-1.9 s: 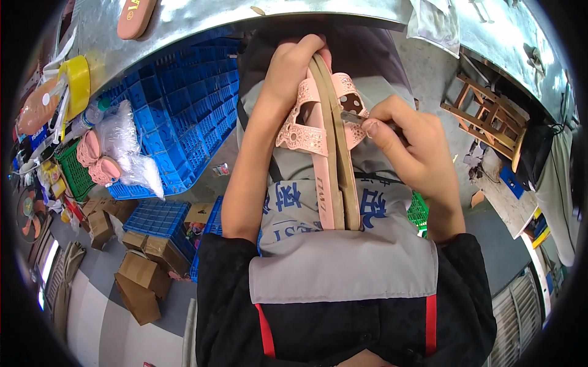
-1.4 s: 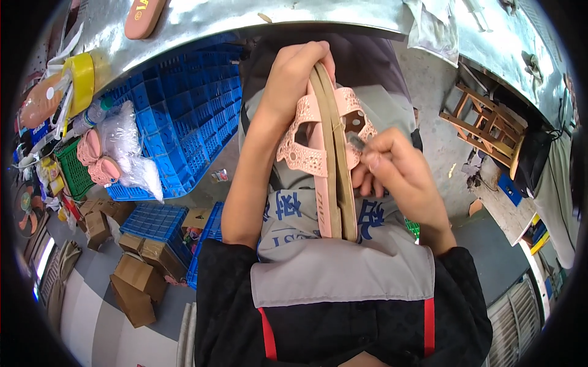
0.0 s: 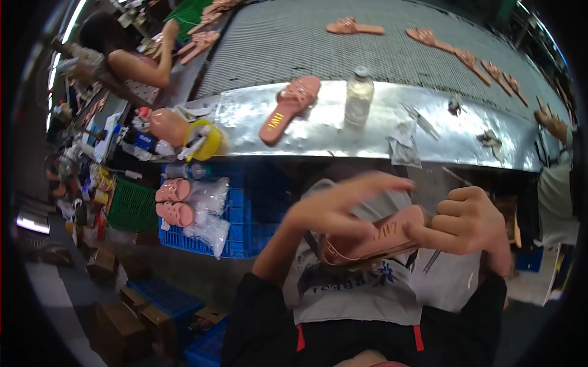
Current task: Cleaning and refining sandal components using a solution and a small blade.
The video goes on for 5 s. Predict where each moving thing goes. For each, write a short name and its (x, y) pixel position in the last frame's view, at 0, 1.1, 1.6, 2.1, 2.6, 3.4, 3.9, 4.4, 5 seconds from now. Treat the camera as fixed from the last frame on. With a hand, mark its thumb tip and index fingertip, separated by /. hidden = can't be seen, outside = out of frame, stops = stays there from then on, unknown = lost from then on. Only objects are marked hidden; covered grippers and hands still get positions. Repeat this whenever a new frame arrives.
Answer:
pink lace-strap sandal: (377, 234) (343, 232) (351, 227) (350, 225) (348, 228) (353, 226) stops
pink lace-strap sandal: (372, 258) (360, 231) (368, 228) (366, 224) (364, 226) (369, 223) stops
small metal blade: hidden (351, 215) (364, 217) (362, 214) (356, 211) (361, 220) (371, 213) (365, 219) (381, 210)
left hand: (376, 235)/(402, 185) (324, 183)/(344, 181) (336, 178)/(352, 180) (334, 179)/(350, 180) (332, 183)/(346, 181) (339, 177)/(355, 179) (344, 172)/(354, 175) (347, 173)/(359, 175) (341, 175)/(354, 176)
right hand: (431, 231)/(415, 222) (359, 212)/(362, 214) (373, 220)/(373, 215) (373, 215)/(372, 209) (364, 209)/(366, 208) (368, 216)/(380, 221) (377, 211)/(384, 218) (373, 213)/(385, 216) (384, 205)/(388, 212)

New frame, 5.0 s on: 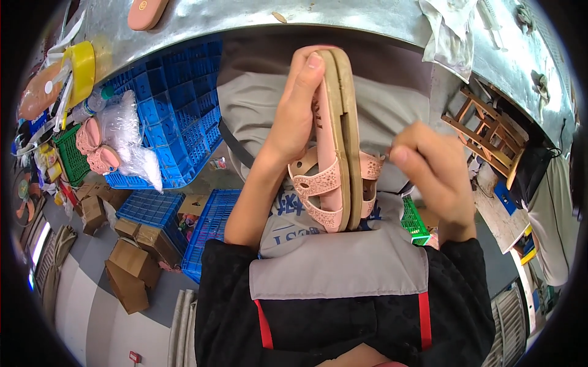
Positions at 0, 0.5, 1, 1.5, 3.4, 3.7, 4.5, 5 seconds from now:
pink lace-strap sandal: (329, 147) (325, 148) (333, 149) (335, 149) (334, 148) (340, 153) stops
pink lace-strap sandal: (356, 147) (350, 146) (359, 149) (362, 147) (362, 144) (372, 148) stops
small metal blade: (387, 154) (350, 152) (349, 149) (352, 151) (359, 165) (372, 179) (374, 168) (370, 179)
left hand: (310, 56)/(335, 53) (291, 60)/(323, 50) (312, 55)/(340, 50) (323, 56)/(354, 55) (329, 63)/(324, 46) (357, 90)/(331, 58) (354, 77)/(332, 52) (357, 83)/(329, 54)
right hand: (396, 153)/(398, 156) (365, 162)/(366, 168) (370, 155)/(374, 157) (372, 154)/(385, 154) (404, 176)/(392, 163) (403, 191)/(400, 183) (398, 186)/(386, 166) (399, 196)/(386, 176)

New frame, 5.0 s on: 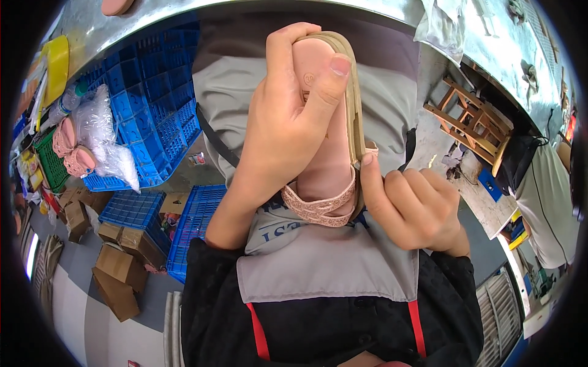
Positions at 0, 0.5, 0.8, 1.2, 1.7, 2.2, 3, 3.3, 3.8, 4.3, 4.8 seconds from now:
pink lace-strap sandal: (328, 136) (332, 141) (333, 141) (333, 139) (324, 135) (326, 136) (325, 138) (322, 137) (311, 131) (298, 136) (313, 139)
pink lace-strap sandal: (361, 136) (362, 140) (363, 140) (362, 140) (353, 134) (355, 135) (355, 136) (352, 136) (341, 131) (332, 131) (378, 121)
small metal blade: (357, 166) (358, 171) (358, 171) (357, 170) (354, 169) (352, 166) (350, 182) (351, 187) (368, 124) (336, 109) (345, 130)
left hand: (344, 60)/(311, 33) (351, 71)/(319, 39) (350, 69)/(321, 39) (350, 69)/(325, 42) (322, 51)/(315, 34) (334, 57)/(317, 36) (325, 57)/(320, 37) (320, 52)/(317, 35) (306, 34)/(316, 33) (295, 46)/(269, 47) (305, 16)/(352, 44)
right hand: (390, 183)/(376, 161) (389, 195)/(375, 171) (385, 196)/(373, 174) (383, 197)/(372, 173) (383, 196)/(371, 170) (380, 190)/(368, 169) (374, 201)/(364, 185) (375, 205)/(364, 190) (380, 141)/(376, 125) (351, 114)/(350, 112) (360, 130)/(358, 124)

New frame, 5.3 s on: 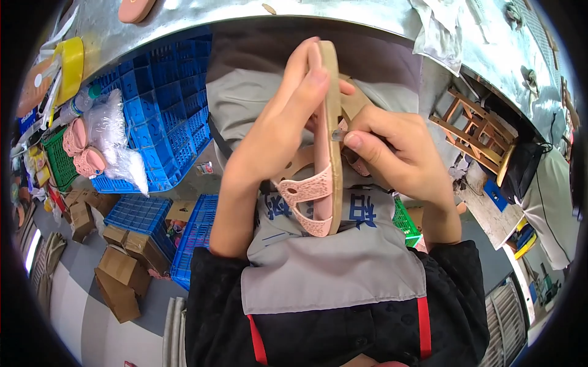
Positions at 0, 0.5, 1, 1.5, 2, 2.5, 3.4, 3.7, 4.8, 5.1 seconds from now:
pink lace-strap sandal: (326, 145) (337, 142) (339, 146) (348, 149) (345, 151) (348, 154) (347, 150) (324, 144) (330, 142) (325, 144)
small metal blade: (339, 135) (346, 140) (350, 144) (364, 166) (359, 162) (360, 177) (355, 190) (354, 187) (349, 175) (351, 193)
left hand: (316, 67)/(328, 55) (351, 187)/(323, 72) (344, 181)/(332, 94) (358, 190)/(347, 105) (350, 188)/(346, 106) (345, 198)/(350, 111) (344, 196)/(346, 106) (333, 183)/(332, 95) (341, 170)/(329, 93) (335, 172)/(323, 91)
right hand: (352, 141)/(357, 141) (360, 145)/(358, 148) (365, 151)/(362, 147) (371, 172)/(378, 177) (368, 166)/(373, 171) (365, 182)/(369, 186) (366, 196)/(373, 198) (344, 235)/(348, 231) (359, 182)/(364, 183) (361, 195)/(366, 196)

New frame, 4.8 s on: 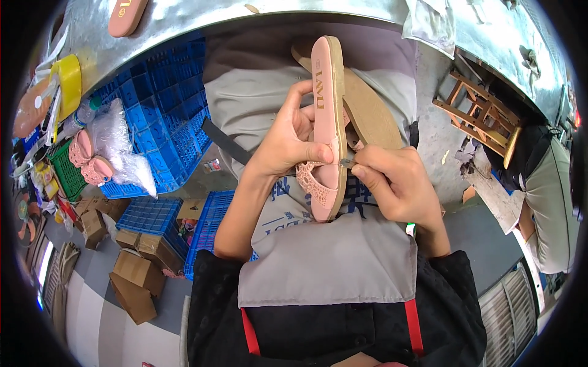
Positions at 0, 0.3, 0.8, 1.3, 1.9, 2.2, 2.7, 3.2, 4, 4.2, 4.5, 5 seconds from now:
pink lace-strap sandal: (327, 131) (322, 134) (320, 124) (307, 103) (316, 113) (324, 125) (332, 133) (324, 130) (316, 127) (323, 130) (324, 131) (328, 128)
small metal blade: (347, 163) (350, 181) hidden hidden hidden (334, 139) (338, 142) (341, 144) (348, 183) (335, 125) (324, 83) (334, 107)
left hand: (338, 158)/(324, 83) (331, 161)/(317, 82) (324, 152)/(311, 92) (310, 117)/(305, 73) (323, 130)/(308, 71) (330, 140)/(323, 78) (342, 169)/(330, 85) (336, 146)/(320, 82) (321, 133)/(316, 74) (331, 142)/(320, 75) (329, 154)/(318, 79) (335, 157)/(323, 81)
right hand: (358, 169)/(363, 170) (360, 182)/(365, 183) (348, 186)/(332, 181) (331, 143)/(337, 138) (344, 153)/(336, 150) (346, 145)/(349, 141) (361, 189)/(366, 193) (352, 150)/(357, 152) (359, 190)/(362, 187) (348, 135)/(351, 133) (342, 85)/(345, 87) (351, 110)/(356, 114)

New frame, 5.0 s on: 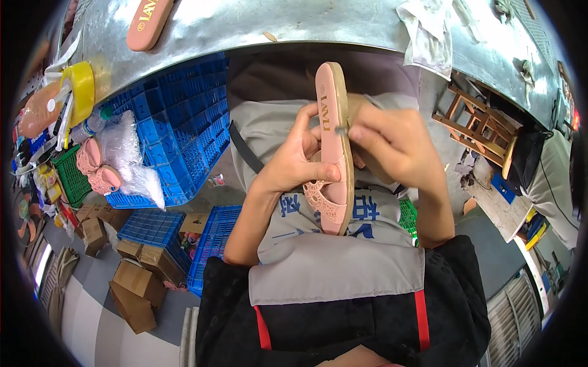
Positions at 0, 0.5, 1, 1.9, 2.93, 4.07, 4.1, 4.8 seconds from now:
pink lace-strap sandal: (334, 150) (334, 149) (323, 148) (325, 146) (333, 158) (329, 152) (329, 151) (315, 141)
small metal blade: (342, 131) (385, 46) outside outside hidden hidden hidden hidden
stained white cloth: (427, 39) (427, 39) (427, 39) (486, 26) (338, 121) (333, 94) (334, 90) (327, 192)
left hand: (342, 176)/(329, 104) (341, 179)/(332, 106) (328, 165)/(328, 106) (331, 150)/(332, 102) (339, 156)/(334, 102) (332, 173)/(330, 102) (335, 173)/(332, 103) (322, 160)/(324, 104)
right hand: (357, 133)/(360, 137) (402, 126)/(400, 123) outside (521, 67)/(523, 54) (365, 162)/(351, 155) (358, 114)/(342, 99) (356, 104)/(341, 87) (352, 237)/(344, 235)

